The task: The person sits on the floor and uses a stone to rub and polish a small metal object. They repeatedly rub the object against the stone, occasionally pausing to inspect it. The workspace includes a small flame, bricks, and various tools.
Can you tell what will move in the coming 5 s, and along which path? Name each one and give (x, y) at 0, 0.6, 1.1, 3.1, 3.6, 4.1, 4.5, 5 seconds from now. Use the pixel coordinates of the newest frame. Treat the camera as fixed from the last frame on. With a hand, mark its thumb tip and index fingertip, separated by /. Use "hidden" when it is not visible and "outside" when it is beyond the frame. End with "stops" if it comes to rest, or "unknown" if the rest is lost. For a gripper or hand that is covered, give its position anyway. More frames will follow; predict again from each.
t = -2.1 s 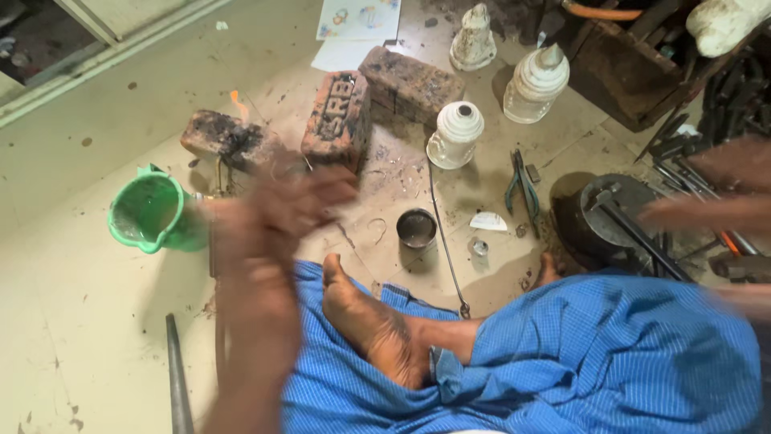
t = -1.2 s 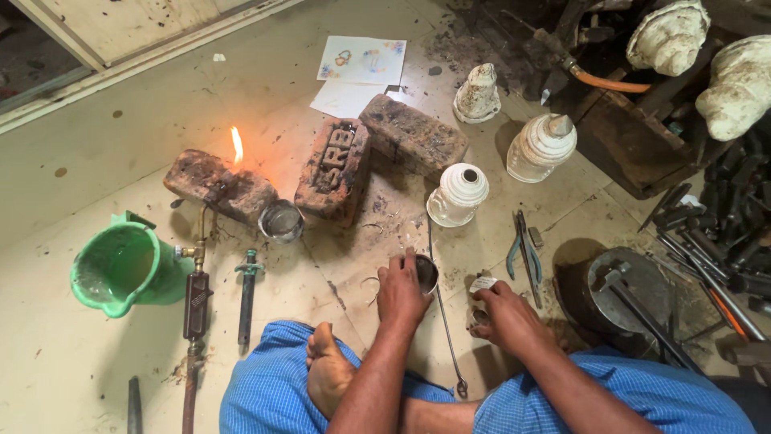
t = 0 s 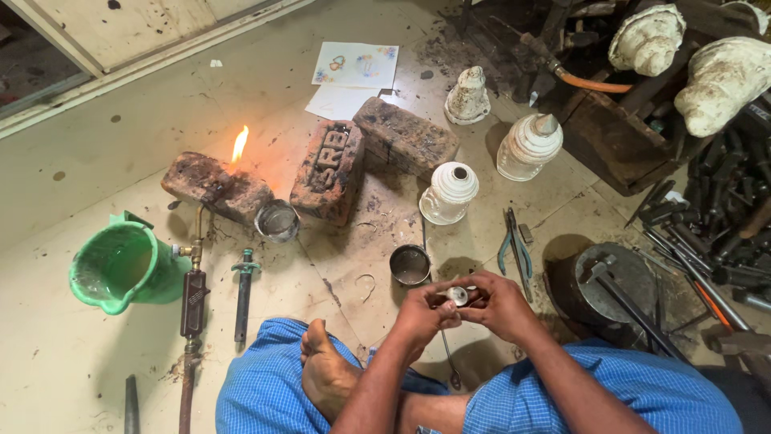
small round silver fitting: (457, 295) (447, 283) (448, 288) hidden hidden hidden hidden (455, 294)
large white conical ornament: (725, 84) (725, 84) (725, 84) outside hidden hidden hidden outside
curved grey stone: hidden hidden hidden hidden hidden (634, 149) (456, 270) (440, 276)
left hand: (455, 304)/(460, 286) (449, 293)/(449, 272) (448, 295)/(450, 277) unknown
right hand: (457, 313)/(455, 287) (467, 292)/(462, 278) (466, 290)/(460, 269) (742, 208)/outside (671, 117)/(763, 75) (597, 218)/(642, 188) (458, 291)/(476, 258) (461, 310)/(461, 279)

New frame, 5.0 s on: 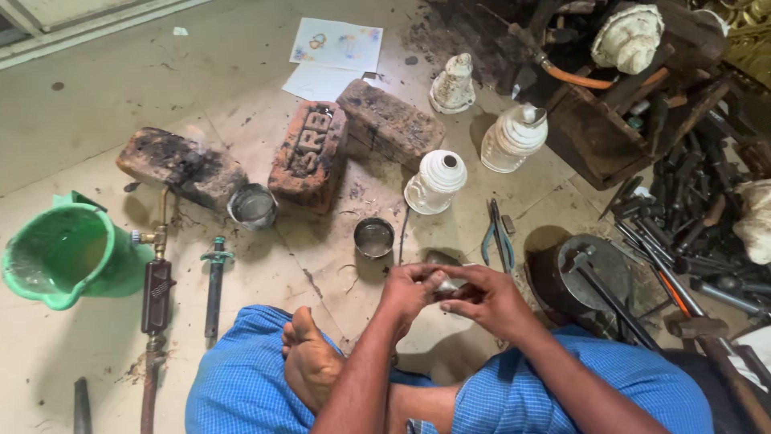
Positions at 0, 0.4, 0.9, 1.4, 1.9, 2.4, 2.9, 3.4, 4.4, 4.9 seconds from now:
small round silver fitting: (443, 287) hidden hidden hidden hidden hidden (362, 274) stops
curved grey stone: (443, 263) (443, 263) (443, 263) (443, 263) (443, 263) (443, 263) (443, 263) (423, 269) (421, 278) (416, 273)
silver conical cap: (529, 115) (529, 115) (529, 115) (529, 115) (529, 115) (539, 145) (451, 246) stops
small dull silver cone: hidden hidden hidden hidden (463, 223) (463, 223) (463, 223) (451, 235) (426, 260) (428, 265)
long thin metal rod: (401, 247) (401, 247) (401, 247) (401, 247) (369, 258) (364, 258) (354, 270) stops
white semicircular paper piece: (467, 272) (475, 272) (439, 288) stops
left hand: (438, 274)/(442, 270) (420, 292)/(420, 284) (408, 291)/(409, 269) (403, 299)/(391, 271) (386, 292)/(371, 269) (390, 284)/(377, 261) (413, 290)/(400, 270) (419, 296)/(404, 270) (428, 298)/(416, 280) (438, 301)/(421, 280)
right hand: (452, 303)/(451, 271) (475, 271)/(480, 262) (462, 280)/(466, 266) (447, 170)/(452, 170) (495, 193)/(494, 186) (533, 158)/(541, 148) (466, 250)/(459, 236) (468, 236)/(470, 225) (441, 273)/(429, 251) (437, 274)/(432, 259)

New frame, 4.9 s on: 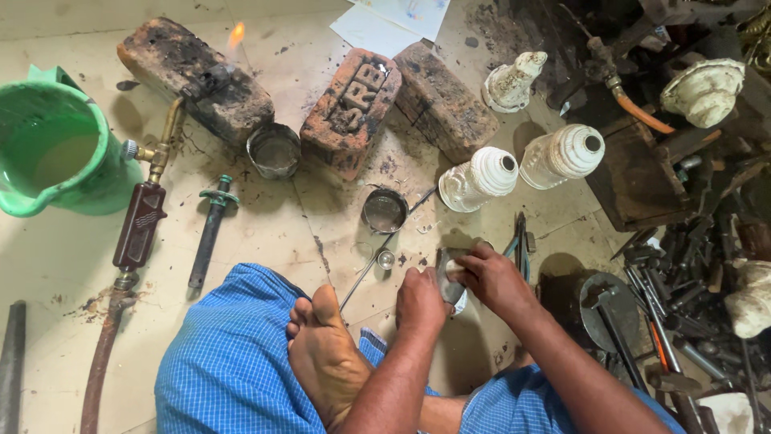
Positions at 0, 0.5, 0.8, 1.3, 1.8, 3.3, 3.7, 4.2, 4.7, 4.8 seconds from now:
curved grey stone: (449, 276) (452, 275) (454, 269) (449, 267) (440, 255) (441, 269) (439, 273) (440, 265) stops
small dull silver cone: (454, 268) hidden hidden hidden (506, 259) (479, 303) (486, 310) stops
left hand: (448, 306)/(433, 279) (435, 276)/(431, 280) (435, 274)/(434, 282) (440, 282)/(429, 278) (443, 273)/(426, 241) (436, 268)/(415, 262) (419, 260)/(412, 263) (431, 283)/(416, 256) (436, 300)/(406, 237) (437, 301)/(406, 236)
right hand: (457, 278)/(455, 261) (463, 279)/(458, 265) (465, 279)/(456, 265) (462, 290)/(452, 274) (507, 264)/(505, 251) (464, 301)/(470, 292) (474, 305)/(477, 294) (534, 267)/(536, 258) (510, 248)/(515, 243) (505, 253)/(509, 248)

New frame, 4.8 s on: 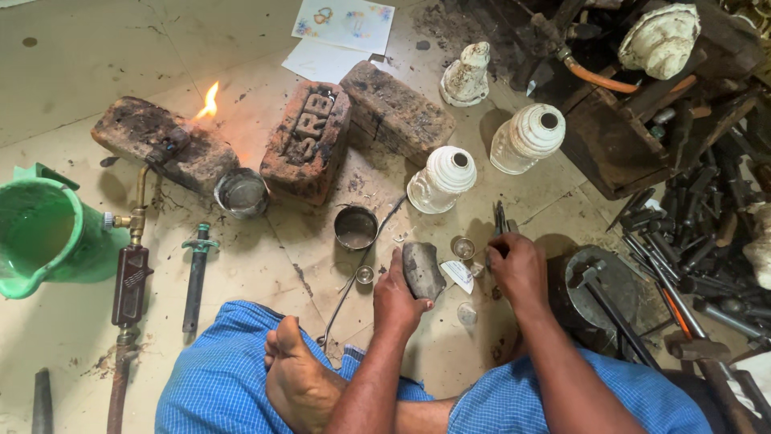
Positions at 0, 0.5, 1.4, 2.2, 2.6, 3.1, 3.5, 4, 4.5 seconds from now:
curved grey stone: (422, 270) (424, 271) (433, 280) (434, 280) (432, 286) (434, 273) (435, 282) (429, 288) (438, 291)
long flat steel tool: (502, 223) (520, 239) (511, 229) (508, 272) (524, 260) (500, 279) (522, 261) (475, 283) (504, 262)
left hand: (433, 308)/(393, 250) (434, 306)/(389, 248) (427, 307)/(404, 245) (427, 317)/(408, 268) (420, 309)/(408, 274) (410, 276)/(401, 281) (411, 290)/(402, 291) stops
right hand: (492, 250)/(496, 243) (503, 248)/(500, 240) (498, 248)/(506, 245) (480, 263)/(485, 253) (472, 258)/(486, 251) (473, 257)/(485, 248) (474, 263)/(482, 257) (469, 264)/(473, 262) (469, 253)/(480, 247)

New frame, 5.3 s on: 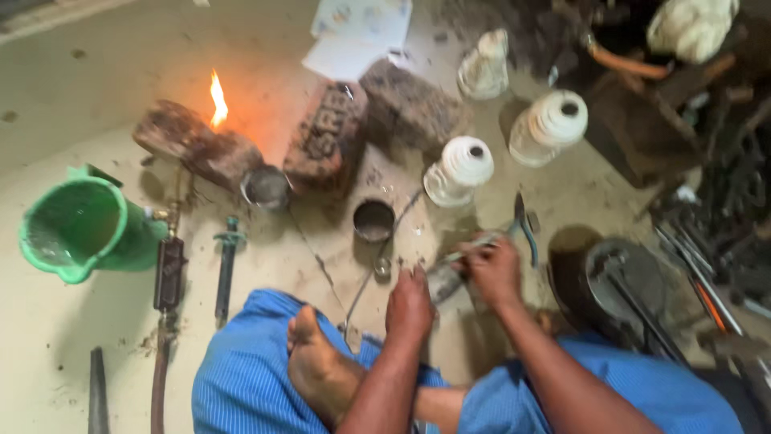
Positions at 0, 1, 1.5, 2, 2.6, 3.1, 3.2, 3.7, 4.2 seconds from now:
curved grey stone: (445, 280) (439, 276) (446, 279) (438, 271) (444, 270) (442, 256) (446, 286) stops
long flat steel tool: (471, 248) (460, 245) (476, 245) (469, 253) (490, 245) (464, 244) (516, 248) (423, 305) (382, 257)
left hand: (425, 293)/(416, 282) (419, 291)/(416, 284) (421, 290)/(418, 284) (429, 297)/(419, 279) (416, 271)/(416, 281) (431, 280)/(423, 277) (433, 294)/(423, 272) (427, 294)/(432, 290) (383, 282)/(378, 273)
right hand: (471, 248)/(481, 241) (476, 246)/(481, 242) (470, 246)/(473, 239) (468, 252)/(468, 250) (489, 248)/(491, 246) (466, 258)/(465, 257) (497, 247)/(504, 248) (436, 329)/(440, 312) (686, 348)/(694, 332)

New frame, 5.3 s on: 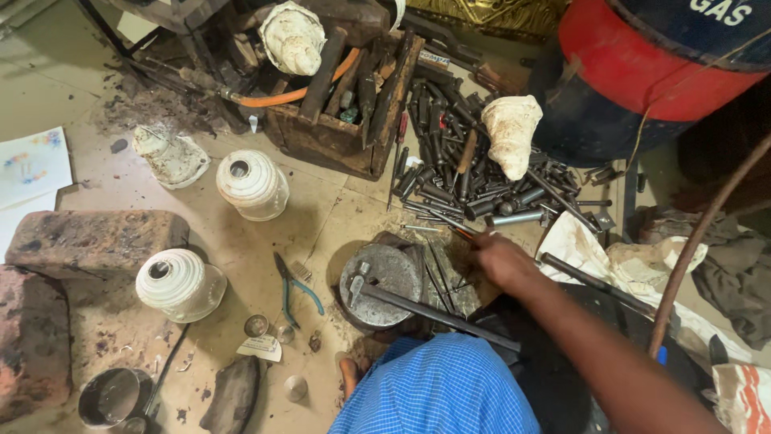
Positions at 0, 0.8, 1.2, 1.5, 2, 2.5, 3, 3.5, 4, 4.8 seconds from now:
small dark-handled hammer: (416, 307) (416, 307) (415, 294) (386, 302) outside outside outside (126, 418) (166, 401) outside
small steel punch: hidden hidden outside (214, 428) (217, 417) (219, 419) (220, 418) (222, 411) stops
left hand: (293, 391)/(293, 363) outside/(355, 409) (218, 424)/(218, 427) (231, 413)/(230, 416) (237, 405)/(232, 414) stops
right hand: (483, 265)/(474, 260) (401, 411)/(390, 365) (443, 315)/(423, 287) (413, 332)/(398, 295) outside outside outside (223, 433)/(151, 432) (230, 410)/(178, 394) (239, 428)/(184, 415)

